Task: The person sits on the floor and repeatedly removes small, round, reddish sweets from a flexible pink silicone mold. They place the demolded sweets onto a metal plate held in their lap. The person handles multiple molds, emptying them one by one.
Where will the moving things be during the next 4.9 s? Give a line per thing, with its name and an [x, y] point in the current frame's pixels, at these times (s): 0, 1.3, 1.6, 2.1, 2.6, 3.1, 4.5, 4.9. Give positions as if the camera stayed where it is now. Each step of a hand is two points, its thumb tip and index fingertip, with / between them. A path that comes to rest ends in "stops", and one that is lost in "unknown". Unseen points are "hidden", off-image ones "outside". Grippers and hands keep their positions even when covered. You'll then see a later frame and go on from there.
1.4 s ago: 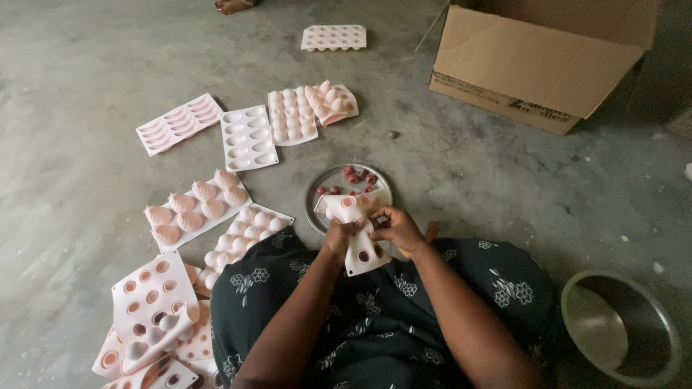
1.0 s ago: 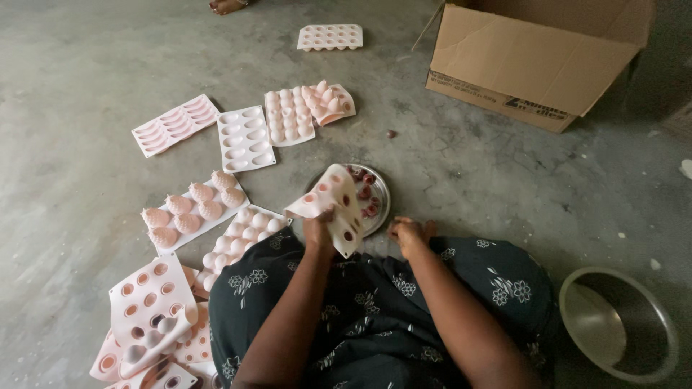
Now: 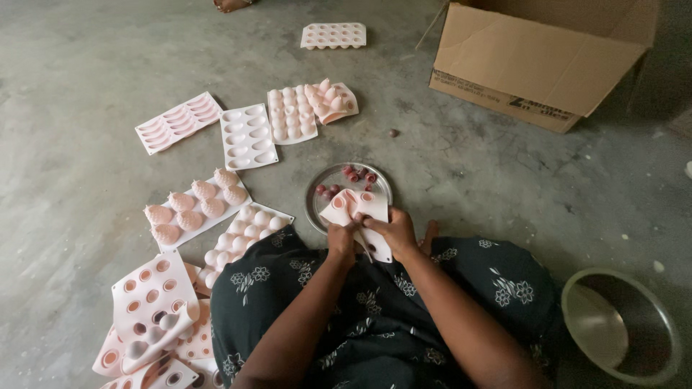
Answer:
pink silicone mold with round cavities: [360, 218] [341, 215] [324, 212] [352, 214] [361, 208] [375, 204] [370, 210] [365, 215]
round reddish sweet: hidden hidden hidden hidden hidden hidden [364, 224] [384, 216]
left hand: [360, 217]/[360, 215] [345, 210]/[331, 198] [328, 204]/[318, 195] [354, 217]/[347, 193] [364, 214]/[353, 203] [357, 213]/[357, 216] [347, 209]/[354, 214] [351, 207]/[355, 216]
right hand: [367, 222]/[366, 213] [384, 210]/[385, 201] [394, 220]/[389, 208] [370, 234]/[361, 220] [373, 224]/[372, 215] [363, 224]/[369, 206] [361, 224]/[359, 211] [370, 216]/[374, 212]

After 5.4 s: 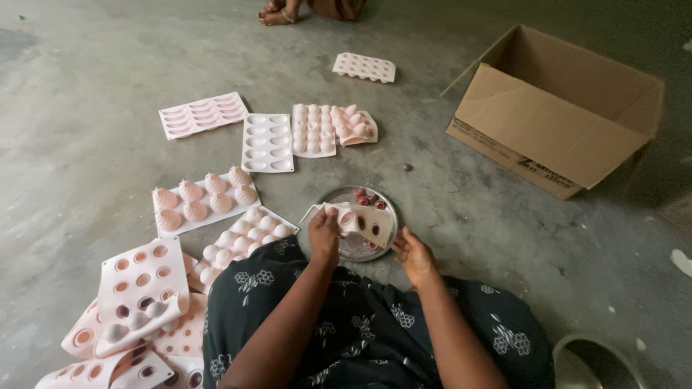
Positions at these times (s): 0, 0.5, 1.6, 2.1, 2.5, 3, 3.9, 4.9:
pink silicone mold with round cavities: [350, 221] [384, 228] [359, 228] [356, 231] [353, 230] [357, 234] [361, 221] [358, 230]
round reddish sweet: [361, 223] [378, 226] [355, 226] [373, 239] [374, 244] [399, 239] hidden hidden
round reddish sweet: [375, 230] [392, 240] [371, 237] [370, 239] [369, 241] [368, 244] [383, 240] [373, 242]
left hand: [332, 209]/[342, 211] [364, 219]/[368, 211] [346, 221]/[352, 224] [367, 234]/[366, 228] [362, 235]/[365, 227] [350, 220]/[352, 220] [370, 227]/[370, 221] [363, 229]/[366, 230]
right hand: [405, 229]/[394, 233] [394, 234]/[397, 219] [385, 236]/[393, 238] [370, 248]/[380, 236] [370, 250]/[377, 232] [403, 239]/[402, 232] [388, 236]/[381, 228] [376, 242]/[374, 236]

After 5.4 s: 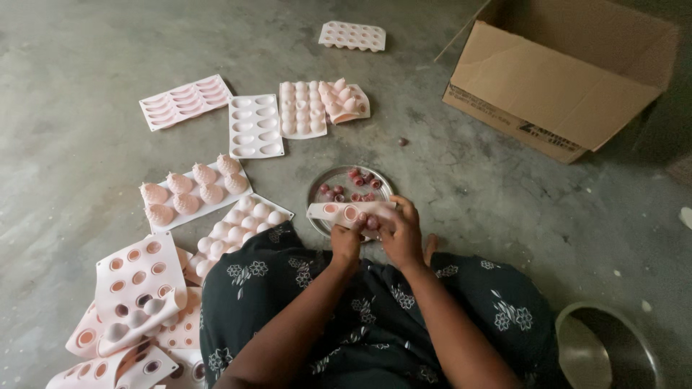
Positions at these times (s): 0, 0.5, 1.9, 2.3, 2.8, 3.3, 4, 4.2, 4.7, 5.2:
pink silicone mold with round cavities: [351, 214] [346, 216] [204, 205] [195, 215] stops
pink silicone mold with round cavities: [138, 287] [138, 287] [138, 287] [151, 285] [155, 284] [151, 278] [350, 240] [363, 252] [378, 238] [378, 255]
round reddish sweet: [373, 223] [410, 217] hidden hidden hidden hidden hidden hidden hidden hidden
round reddish sweet: hidden hidden hidden hidden hidden hidden [321, 171] [333, 193] [349, 203] [380, 241]
round reddish sweet: hidden hidden hidden hidden hidden hidden [349, 167] [355, 193] [370, 203] hidden
round reddish sweet: hidden hidden hidden hidden hidden hidden [372, 163] [376, 192] [392, 200] hidden
round reddish sweet: hidden hidden hidden hidden hidden hidden [331, 215] [338, 225] [350, 234] hidden
round reddish sweet: hidden hidden hidden hidden hidden hidden [358, 209] [363, 225] [372, 233] hidden
round reddish sweet: hidden hidden hidden hidden hidden hidden [376, 200] [384, 219] [393, 227] hidden
left hand: [363, 214]/[367, 218] [341, 204]/[346, 204] [154, 223]/[144, 230] [174, 306]/[147, 306] [137, 288]/[116, 297] [100, 251]/[70, 244] [314, 181]/[339, 181] [333, 188]/[363, 189] [336, 198]/[348, 197] [374, 236]/[383, 238]
right hand: [379, 222]/[387, 197] [408, 219]/[409, 217] [416, 219]/[413, 213] [413, 221]/[411, 214] [416, 220]/[413, 214] [410, 221]/[408, 215] [432, 233]/[389, 207] [388, 244]/[382, 212] [397, 238]/[393, 212] [374, 251]/[377, 228]

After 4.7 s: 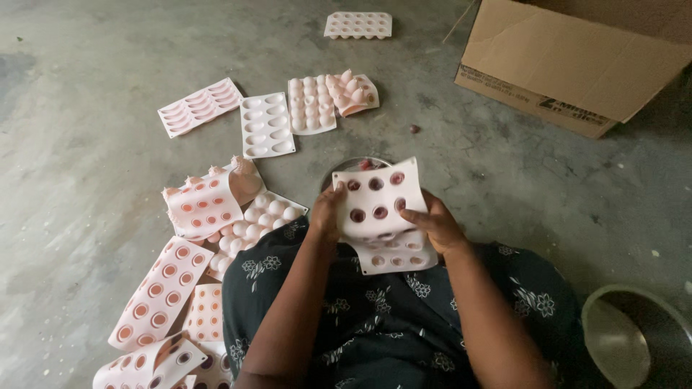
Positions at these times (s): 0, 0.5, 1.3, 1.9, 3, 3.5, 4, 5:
pink silicone mold with round cavities: [382, 216] [386, 234] [389, 230] [378, 230] [393, 240] [388, 233] [382, 234] [398, 251]
round reddish sweet: [354, 185] [390, 221] [376, 217] hidden [400, 197] hidden hidden hidden
round reddish sweet: [375, 184] hidden hidden hidden [402, 233] [391, 226] [380, 218] [416, 199]
round reddish sweet: [397, 178] hidden hidden hidden [413, 227] hidden hidden [414, 246]
round reddish sweet: [379, 213] hidden hidden hidden hidden hidden hidden [385, 262]
round reddish sweet: [400, 205] hidden hidden hidden hidden hidden hidden [403, 267]
left hand: [342, 181]/[354, 180] [385, 217]/[394, 219] [371, 207]/[380, 213] [368, 203]/[379, 213] [382, 217]/[389, 223] [383, 213]/[374, 198] [375, 206]/[377, 211] [391, 227]/[386, 232]
right hand: [402, 215]/[399, 190] [383, 231]/[384, 208] [375, 226]/[369, 212] [370, 232]/[378, 227] [421, 195]/[417, 189] [390, 219]/[391, 209] [387, 224]/[388, 206] [415, 200]/[416, 190]

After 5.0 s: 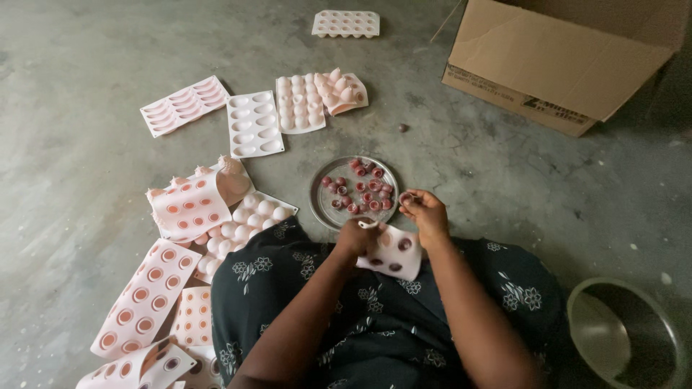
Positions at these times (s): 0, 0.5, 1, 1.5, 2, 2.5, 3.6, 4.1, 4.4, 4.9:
pink silicone mold with round cavities: [389, 251] [387, 244] [377, 220] [378, 232] [376, 229] [370, 231] [371, 226] [381, 216] [370, 214] [387, 208]
round reddish sweet: [404, 245] [403, 232] [397, 199] [377, 214] [368, 218] [366, 222] [355, 193] hidden hidden hidden
round reddish sweet: [376, 261] [381, 255] hidden hidden hidden hidden hidden [377, 218] [374, 211] hidden
round reddish sweet: [395, 267] [399, 257] hidden hidden hidden hidden hidden [398, 217] [389, 204] hidden
left hand: [382, 227]/[377, 232] [378, 222]/[374, 227] [354, 198]/[361, 192] [379, 215]/[377, 202] [361, 201]/[362, 208] [358, 205]/[364, 212] [362, 201]/[357, 193] [353, 204]/[356, 214] [349, 202]/[346, 210] [361, 204]/[361, 197]
right hand: [406, 200]/[407, 190] [404, 194]/[399, 197] [396, 201]/[397, 196] [380, 218]/[380, 207] [373, 223]/[380, 179] [371, 224]/[363, 213] [373, 225]/[373, 219] [400, 204]/[398, 195] [397, 201]/[413, 188] [363, 220]/[380, 211]

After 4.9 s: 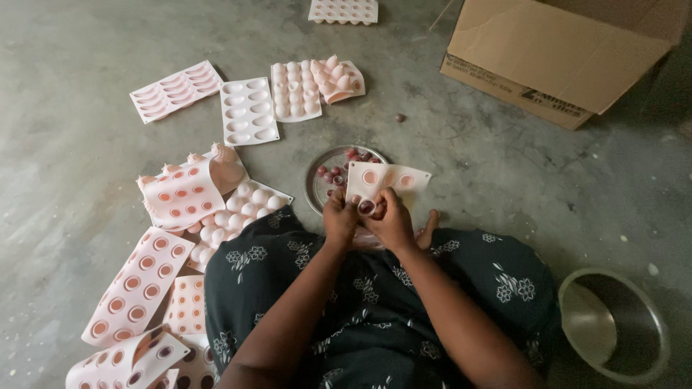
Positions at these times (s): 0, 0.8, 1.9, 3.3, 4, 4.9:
pink silicone mold with round cavities: [384, 200] [363, 199] [375, 205] [366, 209] stops
round reddish sweet: hidden hidden [378, 208] [365, 209] [419, 195] [248, 158]
round reddish sweet: hidden hidden hidden [382, 202] [381, 200] [369, 207]
left hand: [358, 196]/[358, 189] [355, 191]/[359, 194] [354, 189]/[354, 188] [357, 194]/[360, 195] [353, 191]/[354, 195] [368, 206]/[366, 203]
right hand: [360, 213]/[377, 203] [369, 205]/[371, 192] [380, 209]/[381, 193] [371, 210]/[412, 163] [416, 192]/[420, 184] [374, 210]/[376, 200]

